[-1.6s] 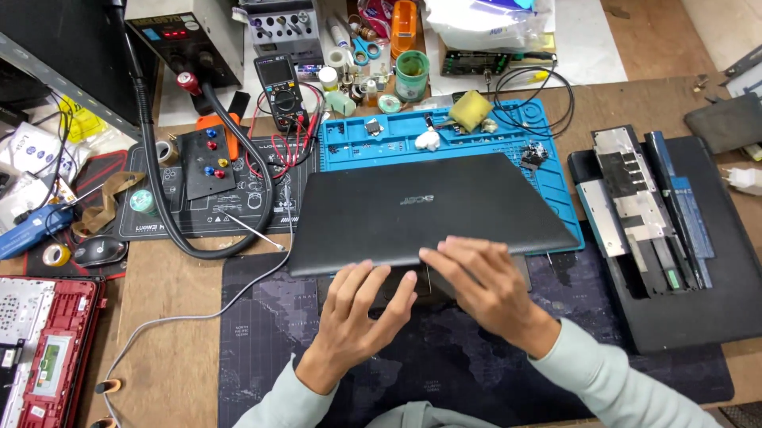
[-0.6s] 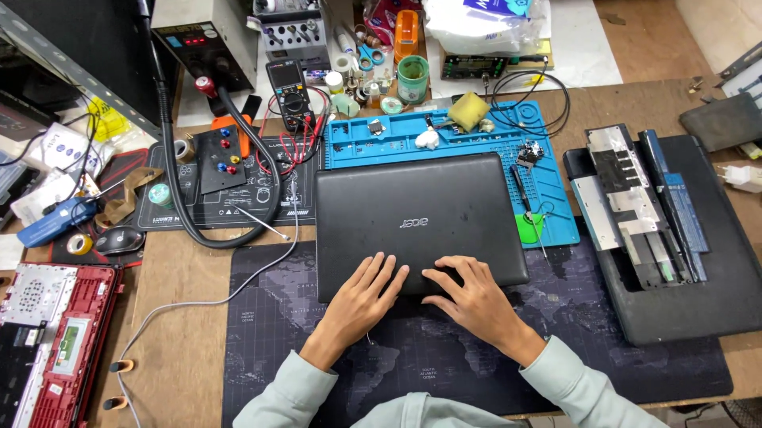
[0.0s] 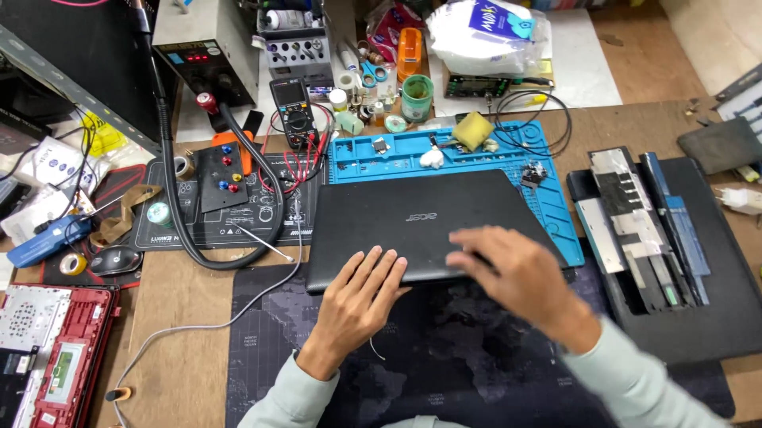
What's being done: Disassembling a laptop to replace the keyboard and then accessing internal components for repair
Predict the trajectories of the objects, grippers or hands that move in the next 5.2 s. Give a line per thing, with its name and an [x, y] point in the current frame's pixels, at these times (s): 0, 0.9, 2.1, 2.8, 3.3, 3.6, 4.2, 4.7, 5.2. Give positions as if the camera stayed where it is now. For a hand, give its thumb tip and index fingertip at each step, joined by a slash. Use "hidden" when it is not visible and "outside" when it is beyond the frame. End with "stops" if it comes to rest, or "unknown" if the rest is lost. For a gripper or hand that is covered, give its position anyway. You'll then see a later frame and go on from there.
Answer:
black Acer laptop: [429, 228] [415, 216] [424, 169] [413, 162] [417, 162] [419, 159] [420, 160] [418, 159] [423, 166]
left hand: [408, 285]/[404, 261] [408, 273]/[400, 250] [323, 196]/[287, 174] [317, 191]/[284, 167] [320, 191]/[290, 171] [318, 188]/[290, 169] [321, 190]/[291, 170] [317, 190]/[304, 183] [310, 182]/[306, 179]
right hand: [449, 267]/[452, 241] [394, 144]/[382, 145] [328, 197]/[319, 187] [320, 191]/[311, 184] [323, 187]/[315, 179] [316, 182]/[317, 182] [322, 182]/[315, 180] [331, 187]/[319, 182] [333, 190]/[321, 194]

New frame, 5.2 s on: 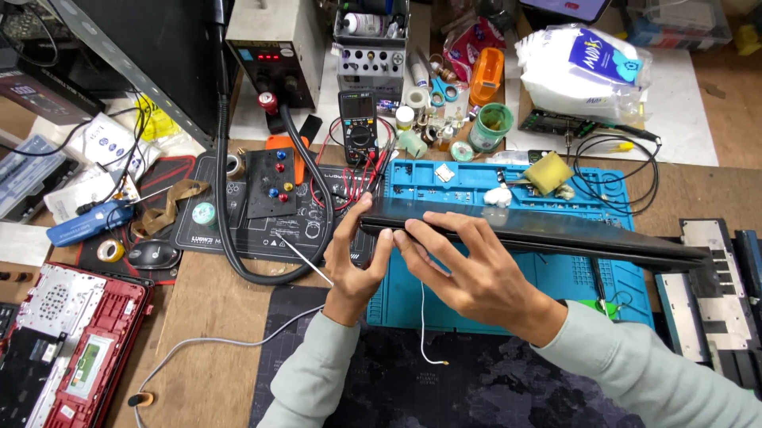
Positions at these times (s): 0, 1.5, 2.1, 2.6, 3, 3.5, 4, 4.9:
black Acer laptop: [530, 233] [526, 202] [482, 297] stops
thin white antenna wire: [423, 326] [423, 326] [423, 326] [423, 326] [423, 326] [423, 326] [419, 245] [423, 255]
left hand: [385, 220]/[386, 222] [385, 194]/[375, 165] [392, 219]/[379, 220] [393, 227]/[378, 231] [386, 228]/[372, 228] [391, 241]/[389, 224] [393, 265]/[406, 255] [390, 263]/[405, 257]
right hand: [419, 242]/[404, 245] [638, 223]/[671, 192] [593, 267]/[602, 249] [574, 269]/[584, 254] [572, 271]/[598, 239] [525, 256]/[540, 220] [428, 242]/[422, 238] [423, 250]/[427, 252]

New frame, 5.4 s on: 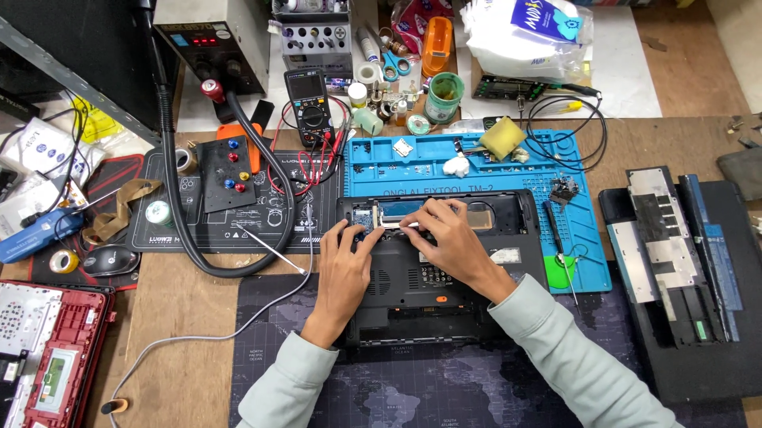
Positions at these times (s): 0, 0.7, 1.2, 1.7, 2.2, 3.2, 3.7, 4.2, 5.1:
thin white antenna wire: [399, 228] [399, 227] [400, 225] [417, 225] [417, 225] [439, 220] [437, 220] [440, 219] [435, 222]
left hand: [358, 246]/[380, 231] [355, 243]/[387, 234] [358, 245]/[388, 233] [389, 241]/[413, 231] [389, 245]/[415, 233] [402, 243]/[425, 231] [405, 243]/[430, 232] stops
right hand: [407, 229]/[406, 226] [399, 227]/[402, 228] [412, 223]/[413, 219] [428, 227]/[429, 225] [420, 228]/[423, 226] [452, 218]/[451, 215] [440, 222]/[441, 217] [441, 224]/[448, 223] [439, 227]/[440, 225]

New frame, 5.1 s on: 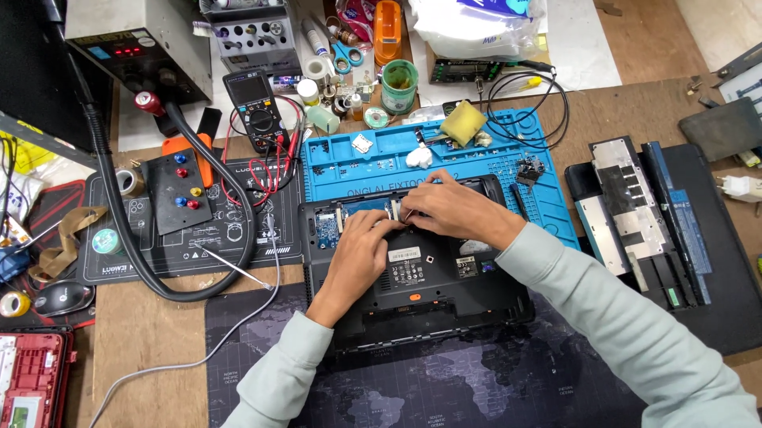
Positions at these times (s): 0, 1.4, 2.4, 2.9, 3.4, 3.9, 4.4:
right hand: [410, 222]/[411, 220] [420, 188]/[417, 182] [420, 211]/[411, 196] [424, 209]/[411, 195] [421, 212]/[413, 203] [419, 211]/[412, 212] [427, 206]/[419, 204]

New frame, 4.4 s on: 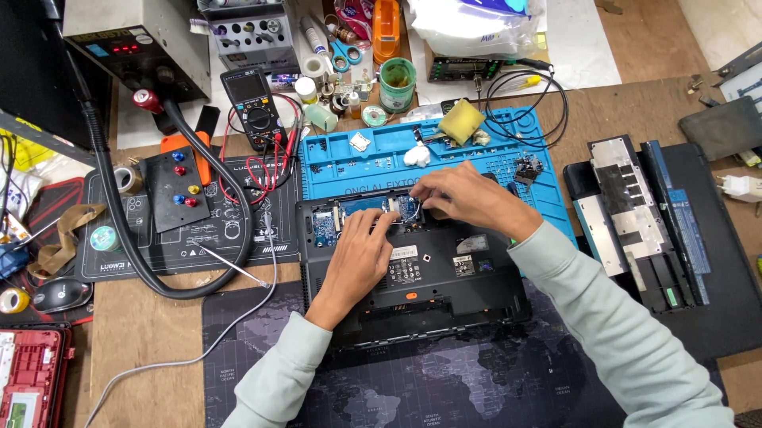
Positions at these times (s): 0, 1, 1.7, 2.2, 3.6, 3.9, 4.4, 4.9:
dark-handled screwdriver: [514, 191] hidden [527, 220] [535, 179] [522, 212] [522, 215] [522, 210] [520, 174]
left hand: [379, 238]/[398, 217] [380, 238]/[399, 217] [390, 234]/[398, 218] [397, 234]/[386, 241] [396, 245]/[393, 235] [392, 261]/[396, 235] [382, 270]/[392, 245] [378, 241]/[387, 231]
right hand: [425, 205]/[417, 203] [451, 181]/[438, 180] [516, 215]/[522, 194] [527, 179]/[529, 163] [517, 203]/[520, 182] [504, 198]/[505, 179] [517, 202]/[517, 181] [518, 180]/[517, 160]

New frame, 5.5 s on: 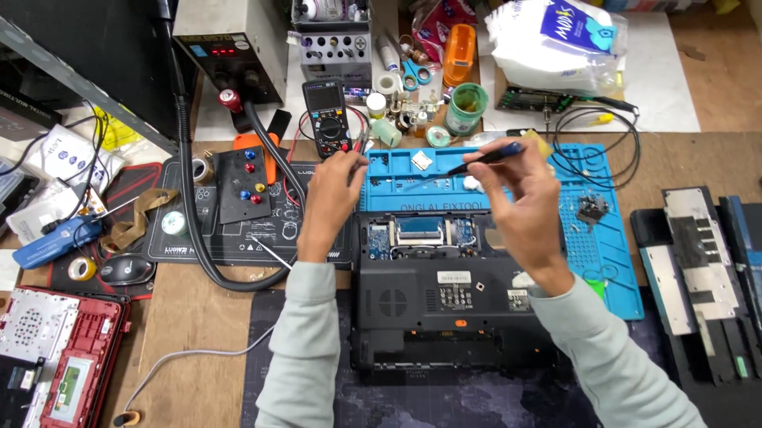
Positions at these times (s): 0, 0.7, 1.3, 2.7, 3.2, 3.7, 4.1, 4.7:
dark-handled screwdriver: [476, 163] [455, 145] [492, 155] [496, 168] [479, 196] [438, 226] [418, 230] [399, 217]
tiny screw: hidden hidden hidden hidden [381, 215] [359, 242] [342, 246] [357, 246]
left hand: [365, 168]/[369, 166] [381, 163]/[378, 159] [378, 165]/[375, 164] [376, 168]/[376, 172] [380, 223]/[376, 218] [354, 243]/[349, 238] [339, 248]/[334, 243] [352, 251]/[348, 237]
right hand: [471, 167]/[477, 153] [457, 147]/[459, 137] [491, 158]/[496, 148] [495, 171]/[500, 160] [488, 197]/[494, 185] [448, 227]/[453, 214] [424, 232]/[432, 222] [400, 218]/[414, 180]

